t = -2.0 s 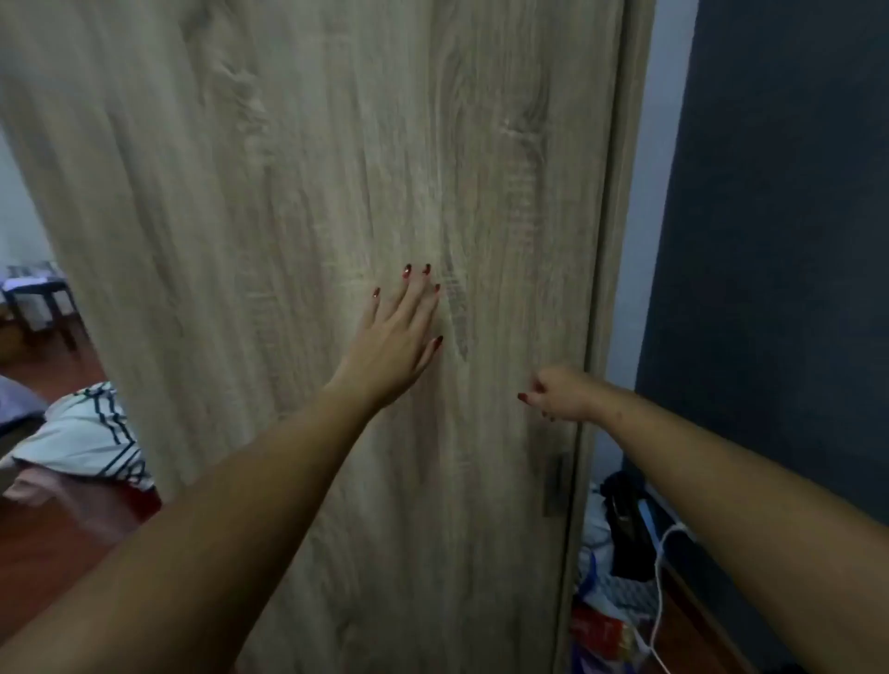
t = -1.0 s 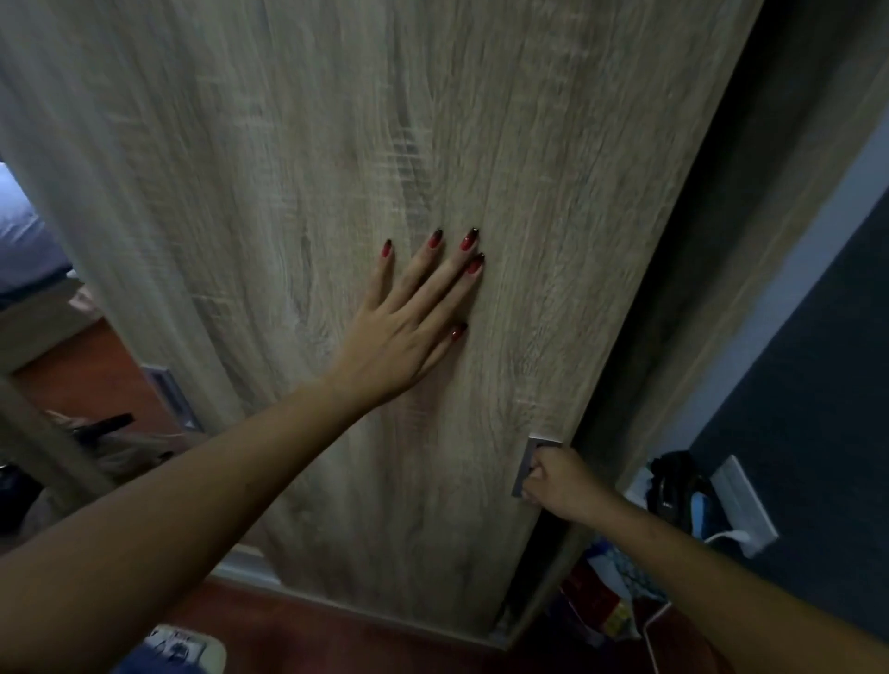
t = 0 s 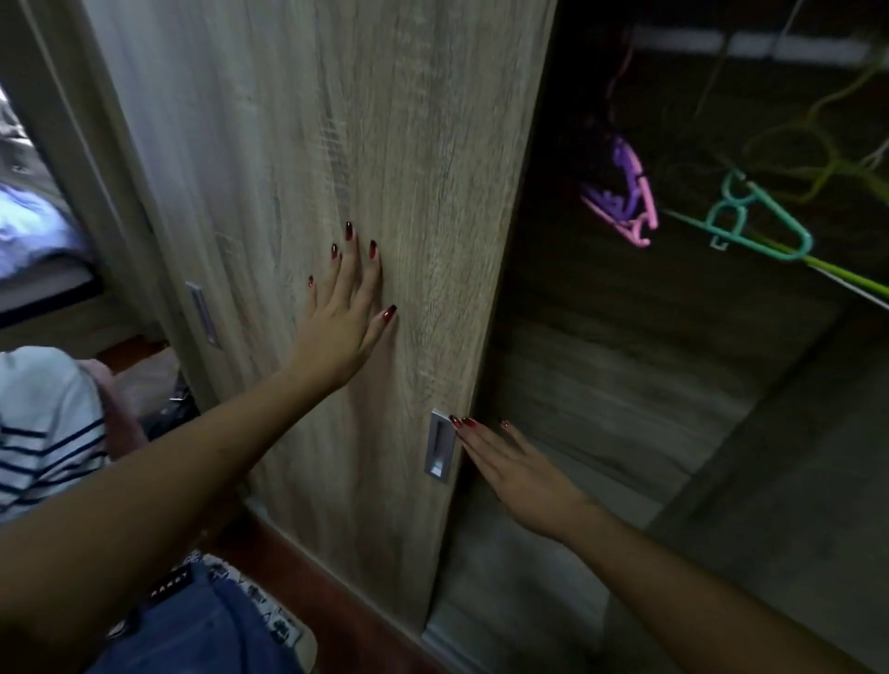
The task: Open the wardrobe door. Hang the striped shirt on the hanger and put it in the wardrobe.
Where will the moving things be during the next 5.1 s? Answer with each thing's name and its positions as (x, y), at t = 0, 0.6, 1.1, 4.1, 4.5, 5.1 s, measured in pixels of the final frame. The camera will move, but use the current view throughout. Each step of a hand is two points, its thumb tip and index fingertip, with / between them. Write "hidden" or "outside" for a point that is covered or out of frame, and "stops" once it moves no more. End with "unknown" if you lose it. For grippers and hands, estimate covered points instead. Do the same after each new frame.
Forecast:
wooden sliding wardrobe door: (326, 257) (258, 231) (264, 241) (182, 83) stops
white and navy striped shirt: (49, 431) (49, 431) (49, 431) (624, 497) (586, 432) (473, 351)
purple plastic hanger: (618, 181) (618, 181) (618, 181) (618, 181) (618, 181) (599, 135)
left hand: (393, 311)/(372, 249) (331, 276)/(290, 217) (313, 286)/(278, 241) (534, 296)/(538, 278) (538, 195)/(578, 198) (446, 196)/(489, 139)
right hand: (505, 506)/(470, 446) (421, 438)/(387, 393) (402, 450)/(383, 409) (681, 304)/(667, 282) (699, 218)/(669, 203) (630, 152)/(632, 120)

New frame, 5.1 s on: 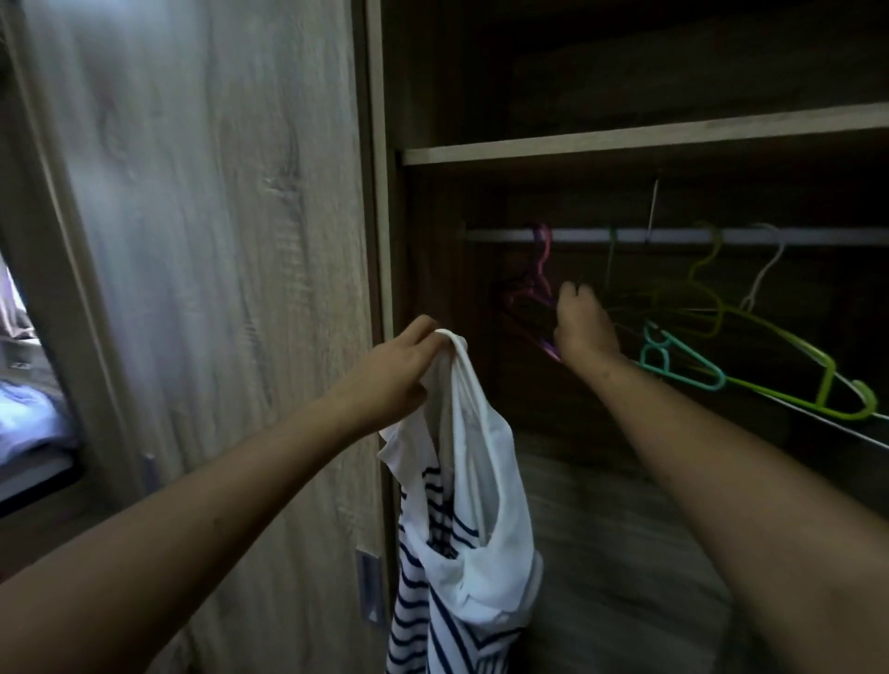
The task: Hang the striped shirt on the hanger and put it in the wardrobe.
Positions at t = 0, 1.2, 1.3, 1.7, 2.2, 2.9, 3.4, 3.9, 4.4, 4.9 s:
white and navy striped shirt: (458, 542) (477, 579) (482, 582) (484, 574) (562, 648) (581, 603) (608, 548) (542, 470) (494, 455) (509, 450)
purple plastic hanger: (539, 308) (608, 331) (584, 331) (520, 455) (534, 483) (551, 429) (541, 370) (514, 309) hidden hidden
left hand: (423, 381)/(451, 335) (463, 407)/(478, 367) (464, 405)/(480, 366) (403, 386)/(432, 357) (468, 467)/(500, 433) (461, 422)/(460, 440) (461, 384)/(469, 396) (505, 380)/(517, 396) (456, 400)/(474, 405) (380, 417)/(396, 414)
right hand: (566, 322)/(561, 298) (609, 352)/(558, 373) (602, 356)/(544, 387) (532, 490)/(543, 530) (546, 476)/(558, 493) (646, 446)/(635, 445) (720, 395)/(696, 400) (562, 319)/(537, 314) (487, 309)/(499, 292) (447, 410)/(444, 360)

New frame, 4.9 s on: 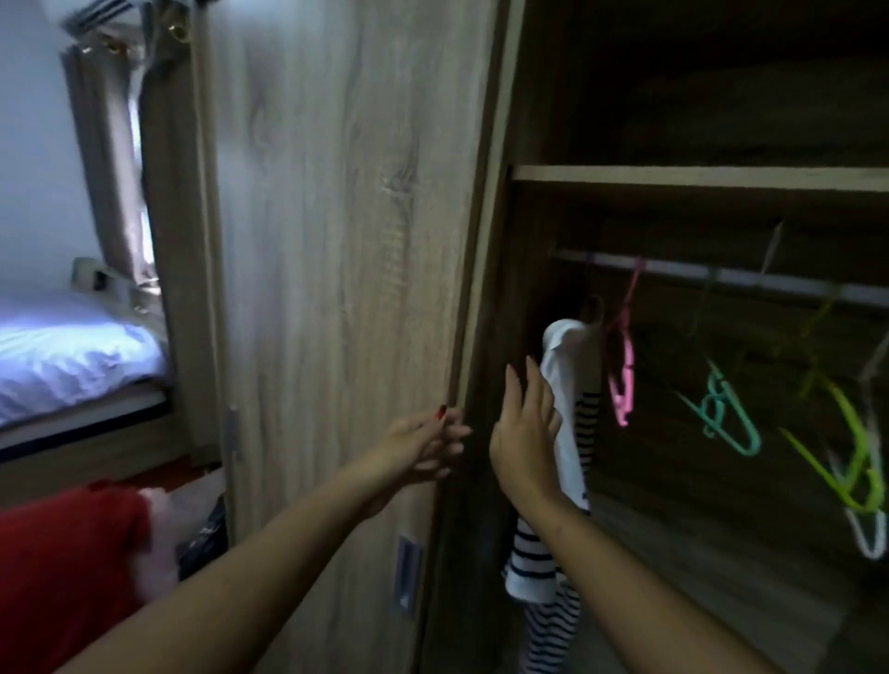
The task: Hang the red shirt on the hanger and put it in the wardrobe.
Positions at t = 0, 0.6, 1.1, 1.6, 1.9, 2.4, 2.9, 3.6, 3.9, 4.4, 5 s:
red polo shirt: (62, 570) (62, 570) (9, 625) outside (17, 524) (246, 562) (499, 631) (524, 637) (519, 612) (625, 596) (549, 611)
left hand: (446, 415)/(460, 416) outside outside outside outside/(3, 396) (137, 566)/(174, 569) (452, 641)/(451, 597) (580, 429)/(597, 439) (582, 404)/(609, 400) (510, 556)/(526, 519) (499, 418)/(500, 419)
right hand: (508, 422)/(513, 372) (74, 508)/(65, 495) (37, 524)/(35, 524) (1, 566)/outside (127, 459)/(99, 475) (277, 451)/(265, 459) (556, 482)/(546, 469) (607, 496)/(608, 519) (606, 464)/(599, 467) (715, 400)/(704, 404) (645, 561)/(666, 544)

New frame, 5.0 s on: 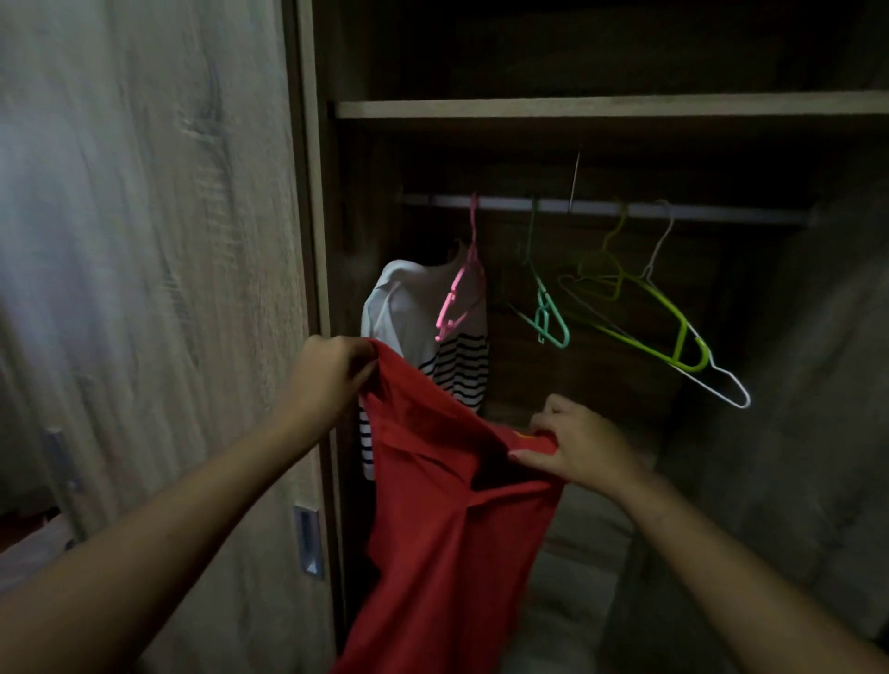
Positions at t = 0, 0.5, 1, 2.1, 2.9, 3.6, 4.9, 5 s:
red polo shirt: (444, 521) (372, 510) (358, 461) (389, 499) (420, 548) (506, 579) (378, 551) (369, 551)
pink plastic hanger: (461, 289) (461, 289) (442, 266) (479, 368) (451, 429) (491, 425) (437, 408) (435, 412)
left hand: (370, 363)/(372, 363) (340, 351)/(350, 348) (322, 319)/(345, 329) (363, 338)/(383, 337) (329, 360)/(356, 360) (386, 400)/(392, 393) (341, 417)/(340, 417) (341, 420)/(336, 421)
right hand: (510, 453)/(526, 437) (442, 375)/(440, 380) (400, 285)/(399, 279) (508, 378)/(501, 385) (499, 451)/(494, 463) (504, 403)/(511, 422) (521, 419)/(520, 406) (522, 417)/(522, 412)

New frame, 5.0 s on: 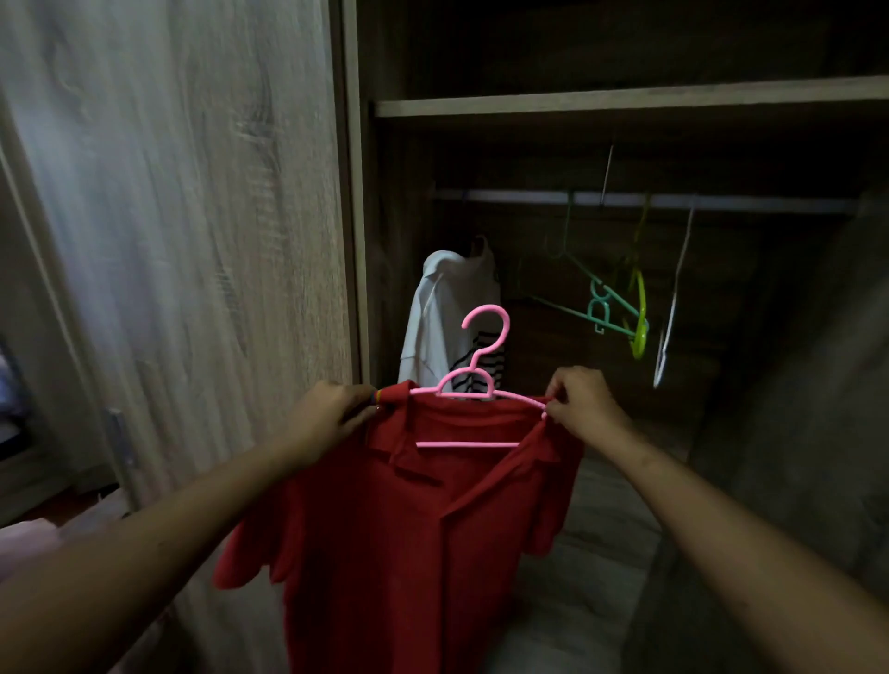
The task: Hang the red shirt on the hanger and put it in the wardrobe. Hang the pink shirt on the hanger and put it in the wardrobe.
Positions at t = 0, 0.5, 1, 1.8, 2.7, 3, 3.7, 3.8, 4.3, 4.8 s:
red polo shirt: (410, 521) (447, 510) (614, 486) (497, 395) (530, 349) stops
pink plastic hanger: (469, 397) (465, 370) (543, 338) (525, 218) (509, 238) stops
pink polo shirt: (25, 545) (25, 545) (25, 545) (25, 545) (25, 545) (25, 545) (25, 545) outside outside outside
left hand: (379, 404)/(374, 406) (386, 383)/(378, 394) (475, 334)/(479, 328) (438, 329)/(428, 300) (422, 365)/(421, 336) (271, 446)/(275, 419) outside outside outside outside
right hand: (552, 407)/(552, 401) (557, 383)/(551, 363) (643, 375)/(627, 370) (517, 269)/(511, 275) (471, 341)/(466, 312) (337, 431)/(327, 401) outside outside outside (11, 449)/outside

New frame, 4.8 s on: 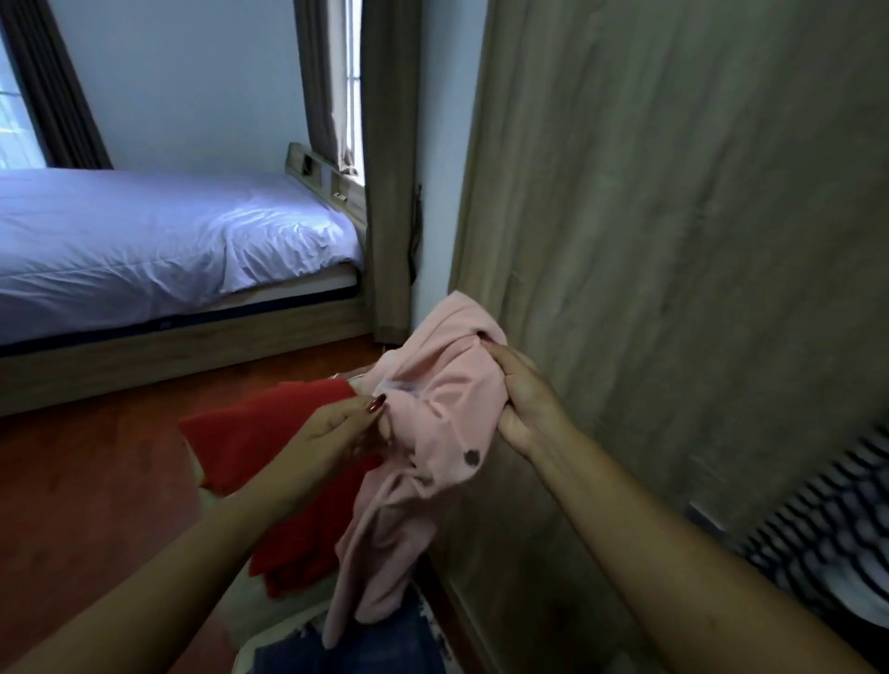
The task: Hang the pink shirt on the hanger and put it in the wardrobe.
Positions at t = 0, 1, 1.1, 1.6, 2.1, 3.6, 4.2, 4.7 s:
pink polo shirt: (417, 445) outside outside outside outside outside outside outside
left hand: (380, 405)/(392, 436) outside outside outside outside outside outside outside
right hand: (472, 341)/(460, 333) outside outside outside outside outside outside outside

